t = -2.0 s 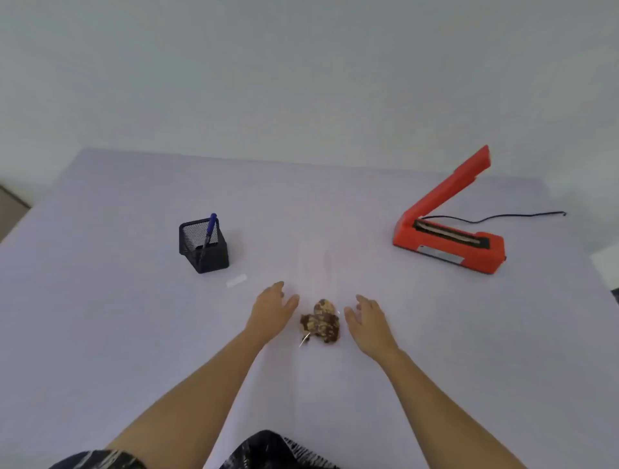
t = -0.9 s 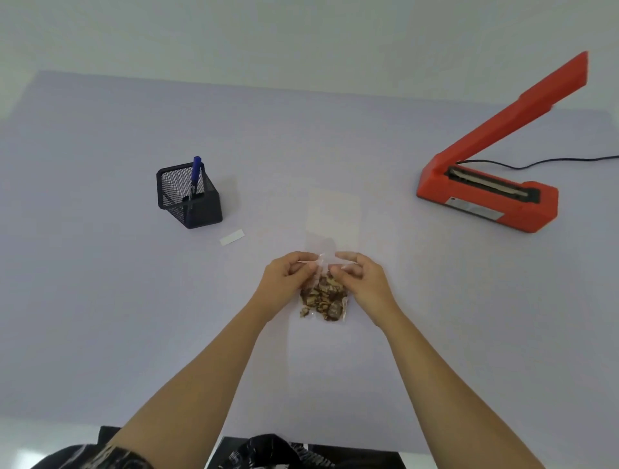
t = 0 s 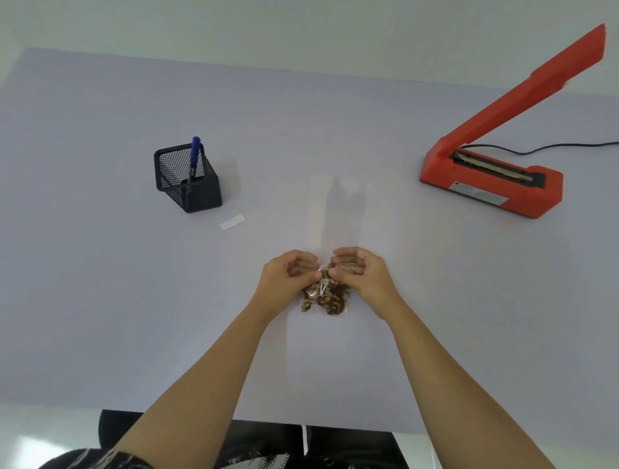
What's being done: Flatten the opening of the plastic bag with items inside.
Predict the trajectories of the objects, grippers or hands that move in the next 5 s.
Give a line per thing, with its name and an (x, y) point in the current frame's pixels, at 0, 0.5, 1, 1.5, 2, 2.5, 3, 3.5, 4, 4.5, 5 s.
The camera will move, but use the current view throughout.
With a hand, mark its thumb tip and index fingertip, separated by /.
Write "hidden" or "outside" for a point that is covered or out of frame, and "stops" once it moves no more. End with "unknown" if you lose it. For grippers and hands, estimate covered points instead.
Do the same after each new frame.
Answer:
clear plastic bag with brown items: (329, 265) (326, 271) (326, 272) (326, 272) (324, 276) stops
left hand: (320, 277)/(317, 263) (316, 276)/(319, 270) (310, 270)/(306, 263) (311, 273)/(313, 265) (315, 264)/(318, 262) (316, 264)/(322, 250) (321, 268)/(322, 218) (322, 262)/(319, 234) (322, 266)/(324, 218) (321, 265)/(320, 211) (323, 264)/(325, 223)
right hand: (328, 273)/(333, 253) (329, 272)/(330, 265) (334, 268)/(339, 262) (340, 267)/(338, 256) (338, 266)/(334, 263) (337, 264)/(336, 241) (336, 265)/(337, 226) (339, 261)/(337, 226) (338, 260)/(335, 218) (335, 262)/(338, 208) (337, 261)/(337, 220)

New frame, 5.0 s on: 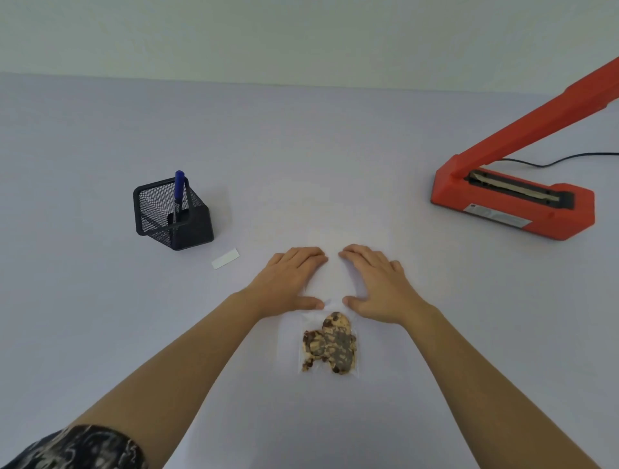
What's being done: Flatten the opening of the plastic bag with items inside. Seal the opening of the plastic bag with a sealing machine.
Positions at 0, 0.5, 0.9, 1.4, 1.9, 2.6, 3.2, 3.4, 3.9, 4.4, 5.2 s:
clear plastic bag with brown items: (331, 315) (327, 310) (328, 310) (329, 309) (330, 303) (365, 313) (482, 306) (486, 292) (502, 284) (500, 273) (497, 269)
red heat sealing machine: (512, 200) (512, 200) (512, 200) (512, 200) (512, 200) (512, 200) (504, 200) (515, 204) (554, 212) (554, 212) outside
left hand: (327, 300)/(326, 251) (328, 277)/(321, 229) (318, 263)/(319, 232) (319, 266)/(312, 250) (322, 263)/(325, 258) (359, 270)/(365, 280) (478, 260)/(484, 267) (484, 246)/(494, 259) (493, 236)/(504, 254) (495, 230)/(504, 248) (492, 228)/(500, 241)
right hand: (342, 295)/(340, 247) (341, 290)/(340, 229) (341, 291)/(341, 230) (341, 277)/(360, 227) (351, 250)/(352, 249) (394, 265)/(391, 268) (531, 233)/(565, 185) (540, 242)/(570, 200) (579, 254)/(590, 246) (548, 241)/(534, 251) outside

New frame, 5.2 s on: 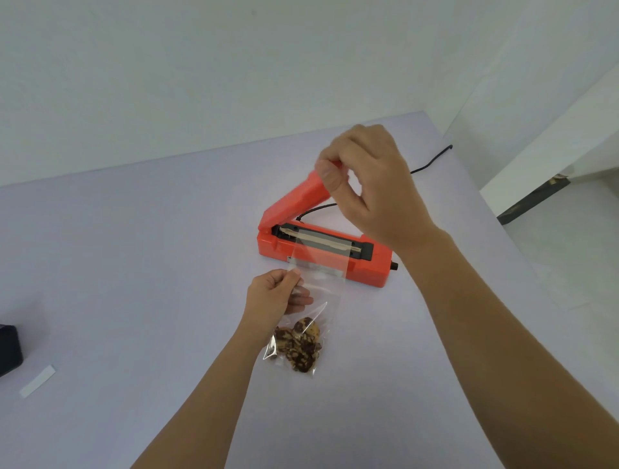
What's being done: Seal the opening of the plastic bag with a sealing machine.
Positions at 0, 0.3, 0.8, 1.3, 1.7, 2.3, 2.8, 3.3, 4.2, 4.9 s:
clear plastic bag with brown items: (309, 311) (307, 311) (309, 315) (306, 316) (307, 314) (309, 313) (310, 313) (305, 314) (308, 312) (319, 299)
left hand: (297, 274)/(304, 285) (297, 271)/(303, 284) (298, 272)/(303, 286) (294, 273)/(299, 287) (296, 271)/(302, 285) (298, 271)/(304, 285) (298, 270)/(305, 284) (294, 272)/(301, 285) (297, 265)/(303, 272) (304, 250)/(309, 249)
right hand: (329, 154)/(325, 162) (376, 206)/(357, 201) (370, 241)/(368, 222) (368, 240)/(362, 224) (371, 239)/(366, 222) (373, 239)/(366, 222) (374, 239)/(367, 222) (364, 249)/(366, 214) (346, 268)/(375, 218) (350, 273)/(378, 225)

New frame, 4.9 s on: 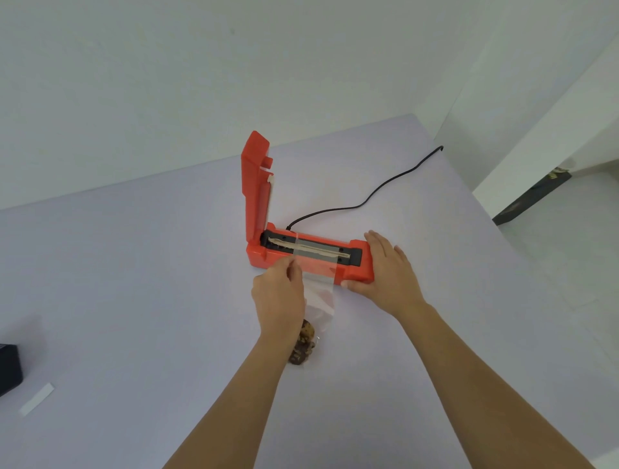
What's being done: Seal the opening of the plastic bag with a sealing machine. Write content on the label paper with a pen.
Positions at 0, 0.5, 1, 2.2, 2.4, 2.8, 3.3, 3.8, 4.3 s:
clear plastic bag with brown items: (311, 308) (321, 301) (299, 307) (266, 359) stops
red heat sealing machine: (310, 255) (313, 258) (272, 262) stops
blue marker pen: hidden hidden (16, 333) (16, 333) (16, 333) (16, 333) outside outside (62, 281)
small blue pen cap: hidden hidden hidden hidden hidden hidden outside outside (38, 344)
left hand: (291, 259)/(298, 258) (308, 255)/(310, 255) (262, 275)/(268, 280) (178, 338)/(157, 321) (70, 371)/(49, 353) outside outside outside outside
right hand: (340, 280)/(367, 231) (343, 283)/(368, 234) (354, 322)/(363, 275) (224, 383)/(235, 352) (140, 368)/(153, 340) outside outside outside outside

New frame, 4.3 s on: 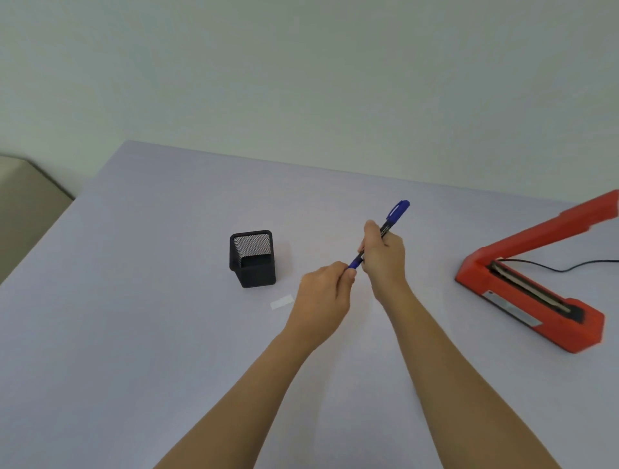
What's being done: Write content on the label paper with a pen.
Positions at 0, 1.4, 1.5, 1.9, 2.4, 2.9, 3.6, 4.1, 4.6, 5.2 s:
blue marker pen: (379, 235) (349, 314) (344, 313) (342, 316) (341, 316) (338, 323) (341, 316) (337, 317) stops
small blue pen cap: (349, 270) (234, 333) stops
small white paper label: (281, 302) (281, 302) (288, 307) (303, 318) stops
left hand: (349, 265)/(346, 283) (275, 327)/(277, 315) (276, 324)/(275, 310) (296, 321)/(295, 315) (295, 327)/(294, 316) (298, 320)/(298, 318) (297, 318)/(298, 319) (297, 321)/(295, 318) (294, 318)/(292, 320) (293, 318)/(291, 322)
right hand: (370, 223)/(363, 249) (319, 295)/(324, 312) (314, 294)/(320, 311) (311, 299)/(316, 313) (311, 301)/(316, 314) (309, 298)/(312, 315) (309, 303)/(316, 318) stops

